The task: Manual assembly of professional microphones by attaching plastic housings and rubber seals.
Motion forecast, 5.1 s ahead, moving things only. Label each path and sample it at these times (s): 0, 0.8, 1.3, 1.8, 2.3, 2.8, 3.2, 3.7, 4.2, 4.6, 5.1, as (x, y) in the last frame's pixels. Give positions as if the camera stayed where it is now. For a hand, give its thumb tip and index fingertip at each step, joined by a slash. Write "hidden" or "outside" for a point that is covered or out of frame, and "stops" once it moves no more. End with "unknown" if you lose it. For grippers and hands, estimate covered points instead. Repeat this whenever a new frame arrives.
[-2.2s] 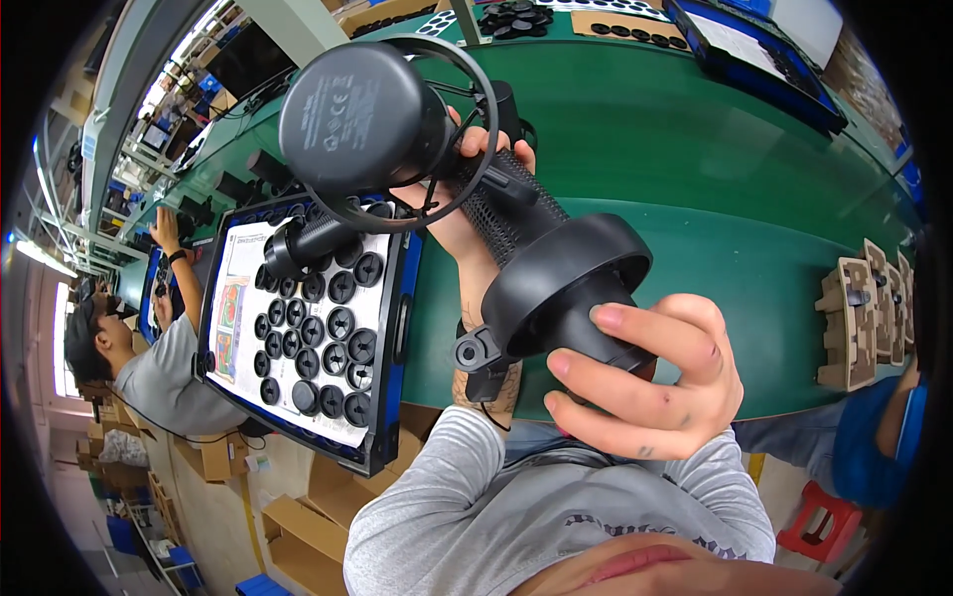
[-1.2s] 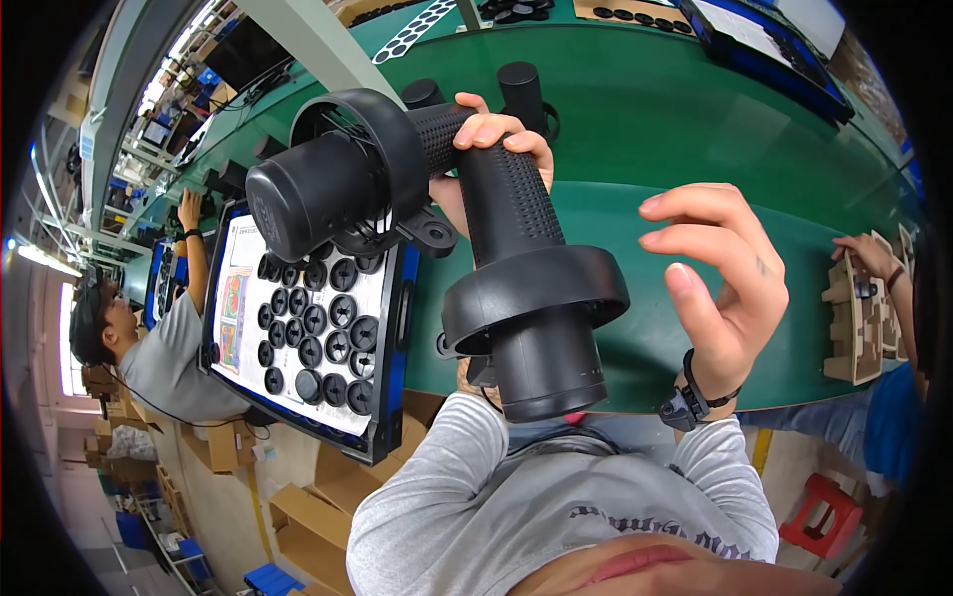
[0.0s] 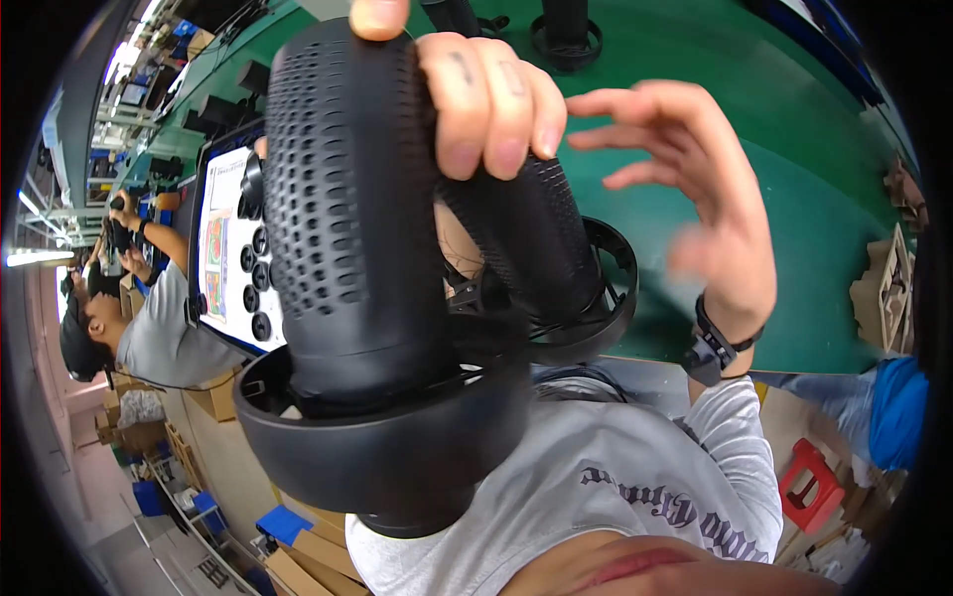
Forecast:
black microphone with shock mount: (369, 283) (817, 185) (820, 197) (786, 174) (791, 171) (833, 201) (819, 187) (826, 196) (829, 200) (781, 192) (780, 189)
black microphone with shock mount: (536, 253) (726, 221) hidden hidden hidden hidden hidden hidden hidden hidden hidden
left hand: (338, 136)/(399, 3) (718, 200)/(709, 134) (680, 131)/(696, 90) (720, 275)/(721, 207) (737, 281)/(746, 228) (742, 228)/(681, 81) (727, 263)/(712, 74) (728, 266)/(737, 104) (732, 275)/(736, 113) (741, 254)/(785, 178) (712, 265)/(780, 227)
right hand: (630, 280)/(613, 121) (821, 163)/(842, 127) (827, 186)/(847, 124) (798, 158)/(817, 105) (802, 166)/(826, 111) (865, 184)/(855, 130) (865, 180)/(859, 127) unknown

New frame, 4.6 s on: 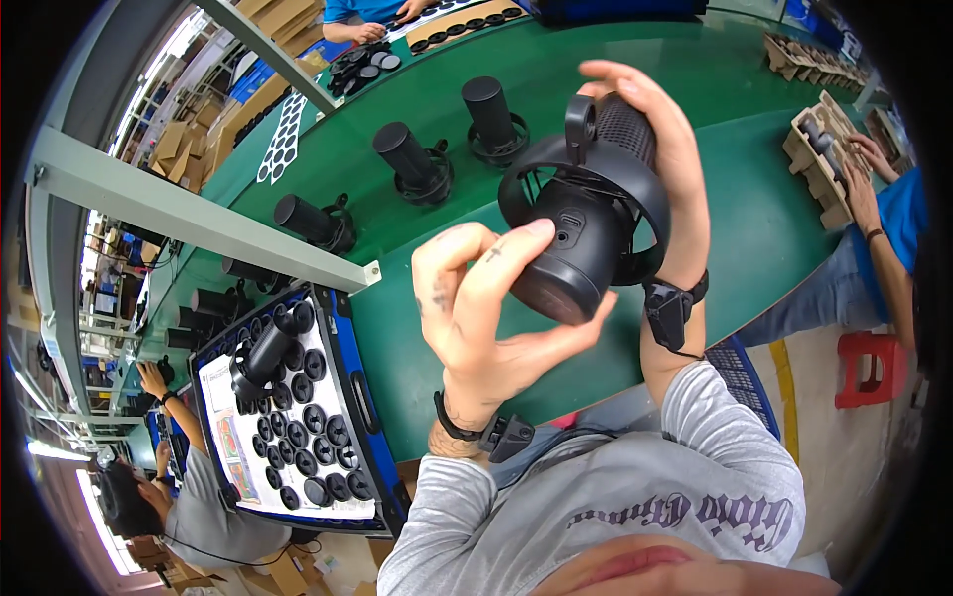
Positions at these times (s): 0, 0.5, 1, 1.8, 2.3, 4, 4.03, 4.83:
black microphone with shock mount: (591, 206) (598, 200) (658, 168) (681, 183) hidden hidden hidden hidden
black microphone with shock mount: (264, 358) (264, 358) (264, 358) (272, 337) (306, 242) (603, 184) (603, 184) (590, 202)
left hand: (580, 287)/(537, 221) (567, 310)/(576, 251) (384, 286)/(357, 250) (270, 361)/(260, 378) (276, 320)/(281, 320) (564, 260)/(481, 166) (563, 260)/(480, 165) (566, 268)/(612, 269)
right hand: (631, 80)/(590, 68) (629, 87)/(598, 79) (655, 113)/(666, 90) (569, 96)/(564, 73) (525, 250)/(502, 65) (692, 218)/(593, 52) (690, 218)/(593, 51) (638, 80)/(562, 65)

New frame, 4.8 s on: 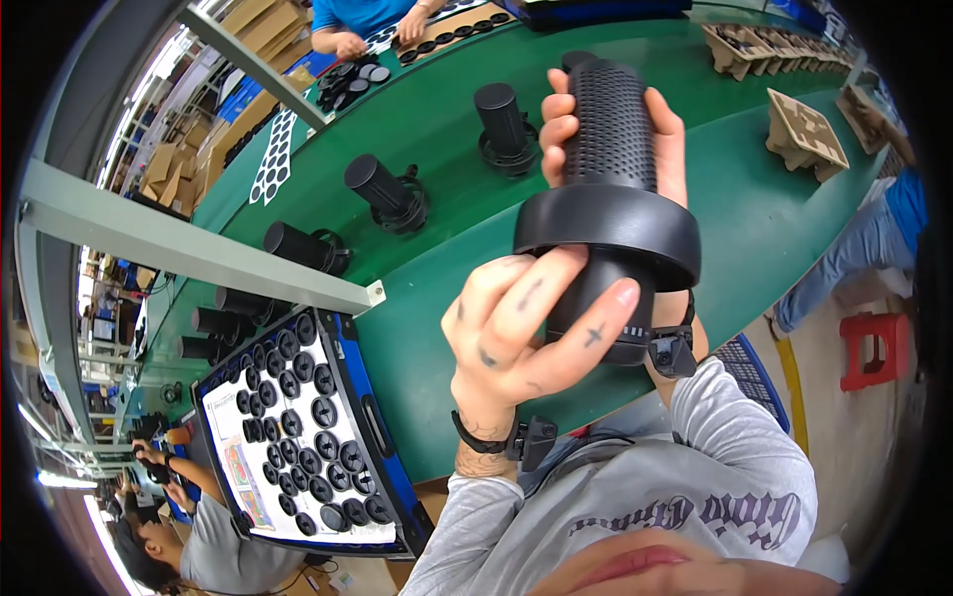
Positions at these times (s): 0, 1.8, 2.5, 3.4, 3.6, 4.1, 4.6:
black microphone with shock mount: (608, 216) (614, 230) (604, 189) (422, 211) (427, 203) (631, 158) (727, 120)
left hand: (587, 286)/(640, 291) (665, 356)/(685, 366) (594, 303)/(513, 168) (538, 247)/(365, 209) (529, 240)/(365, 205) (574, 283)/(493, 161) (494, 283)/(454, 209)
right hand: (651, 88)/(575, 74) (623, 108)/(547, 91) (721, 177)/(716, 52) (541, 258)/(528, 259) (548, 234)/(542, 199) (629, 134)/(649, 62) (714, 75)/(748, 57)

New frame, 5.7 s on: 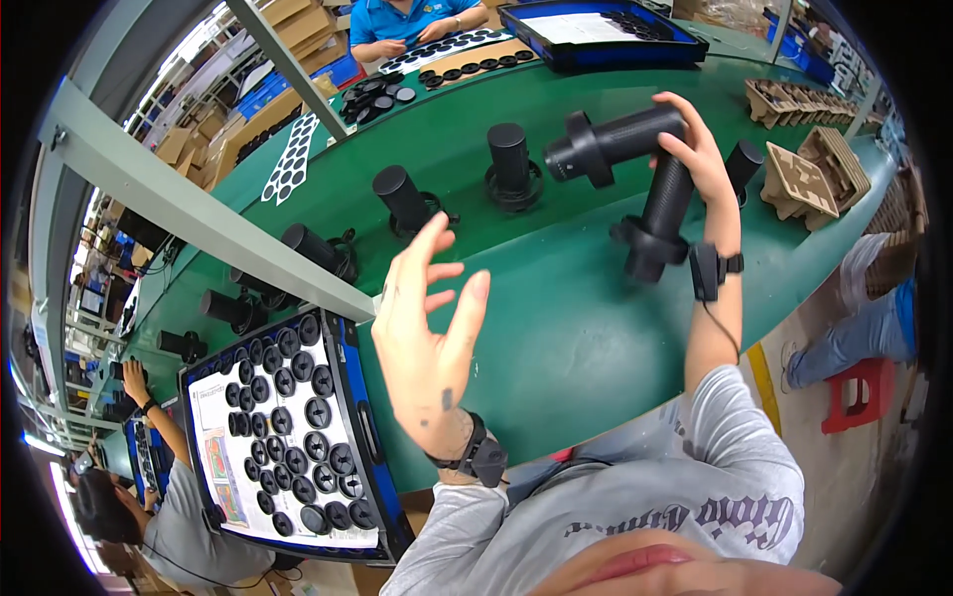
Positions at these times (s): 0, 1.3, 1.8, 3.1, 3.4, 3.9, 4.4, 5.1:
black microphone with shock mount: (610, 142) (596, 251) (614, 260) (707, 151) (723, 251) (754, 264) (766, 134) (652, 106)
black microphone with shock mount: (660, 219) (649, 336) hidden (623, 267) (613, 292) (629, 290) (650, 240) (615, 257)
left hand: (490, 278)/(445, 216) (575, 368)/(615, 357) (632, 387)/(656, 394) (587, 329)/(555, 260) (613, 350)/(572, 265) (601, 345)/(576, 271) (617, 306)/(584, 257) (623, 314)/(551, 252)
right hand: (651, 138)/(649, 102) (652, 159)/(583, 141) (696, 188)/(604, 129) (729, 173)/(683, 119) (755, 220)/(720, 122) (755, 228)/(743, 134) (752, 168)/(714, 120) (714, 133)/(664, 118)

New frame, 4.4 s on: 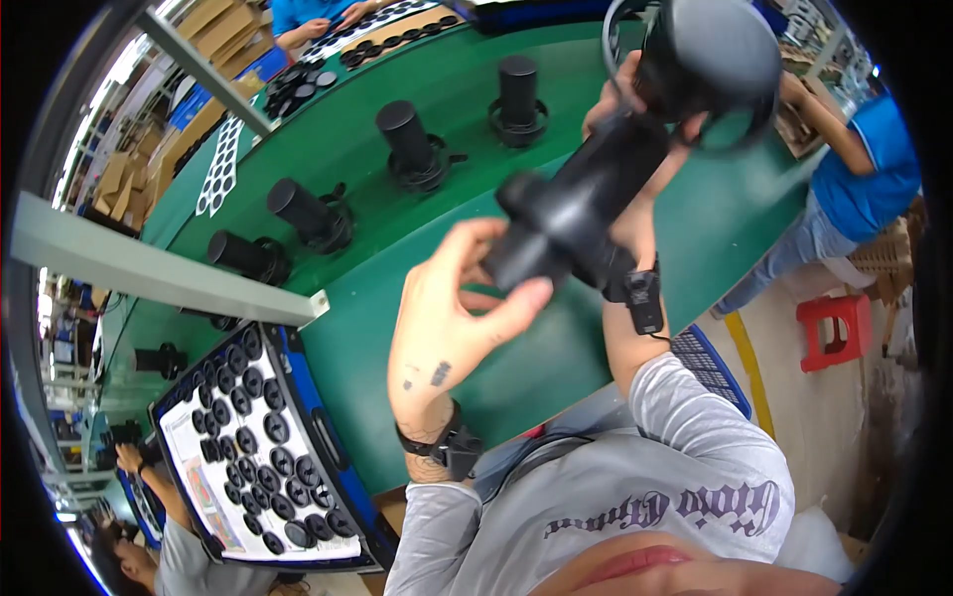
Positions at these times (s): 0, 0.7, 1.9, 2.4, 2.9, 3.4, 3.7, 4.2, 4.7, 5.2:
black microphone with shock mount: (700, 67) (382, 136) (456, 115) (386, 152) (539, 111) (624, 161) (686, 192) stops
black microphone with shock mount: (578, 206) (543, 229) (574, 233) (578, 240) (587, 248) (684, 214) (684, 214) (692, 221) (713, 230) (713, 230)
black microphone with shock mount: (517, 101) (517, 101) (517, 101) (517, 101) (517, 101) (517, 101) (517, 101) (517, 101) (588, 99) (566, 132)
black microphone with shock mount: (411, 145) (411, 145) (411, 145) (411, 145) (411, 145) (411, 145) (411, 145) (411, 145) (411, 145) (477, 115)
left hand: (540, 291)/(499, 238) (539, 306)/(443, 247) (538, 345)/(607, 314) (600, 363)/(613, 373) (619, 366)/(628, 372) (424, 357)/(432, 340) (428, 363)/(440, 339) (435, 371)/(438, 335) (389, 378)/(392, 351) (394, 397)/(398, 375)
right hand: (692, 112)/(640, 63) (641, 78)/(578, 67) (636, 76)/(581, 76) (624, 75)/(562, 66) (610, 80)/(554, 75) (628, 129)/(633, 89) (664, 121)/(682, 90) (704, 162)/(709, 154) (571, 44)/(590, 32) (533, 98)/(483, 71)

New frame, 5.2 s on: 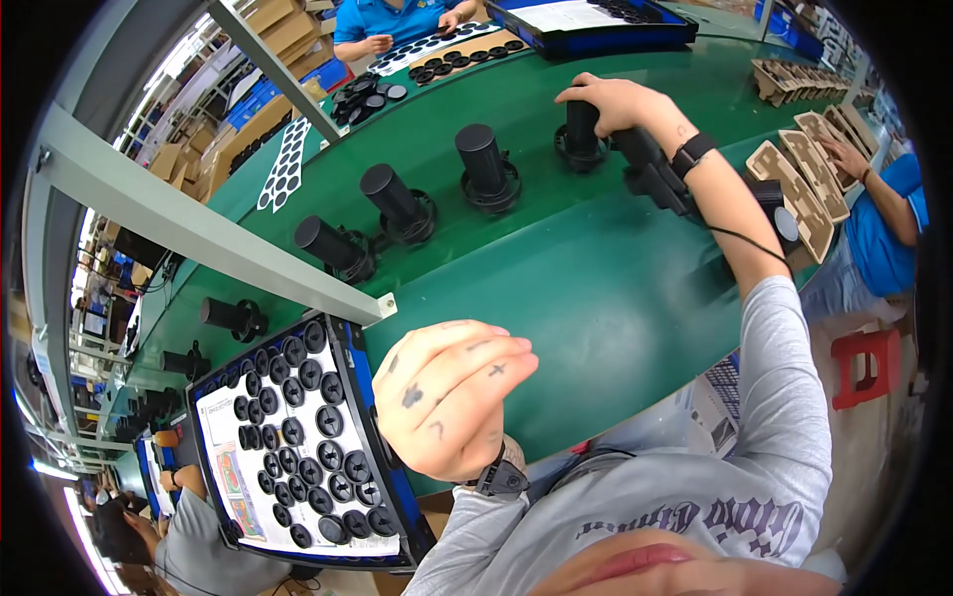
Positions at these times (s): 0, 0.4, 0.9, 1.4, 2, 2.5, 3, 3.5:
black microphone with shock mount: (640, 156) (648, 205) (671, 298) (676, 296) (659, 302) (657, 303) (675, 298) (662, 293)
black microphone with shock mount: (582, 131) (605, 128) (616, 240) (621, 241) (580, 249) (566, 261) (561, 262) (554, 251)
left hand: (500, 378)/(515, 352) (476, 322)/(463, 277) (611, 330)/(545, 252) (642, 344)/(564, 272) (559, 331)/(466, 279) (547, 324)/(466, 282) (537, 288)/(491, 260) (547, 302)/(480, 251)
right hand: (604, 124)/(559, 96) (656, 127)/(647, 101) (684, 171)/(634, 91) (683, 149)/(608, 100) (668, 156)/(585, 122) (654, 152)/(578, 125) (631, 141)/(580, 140) (647, 136)/(598, 135)

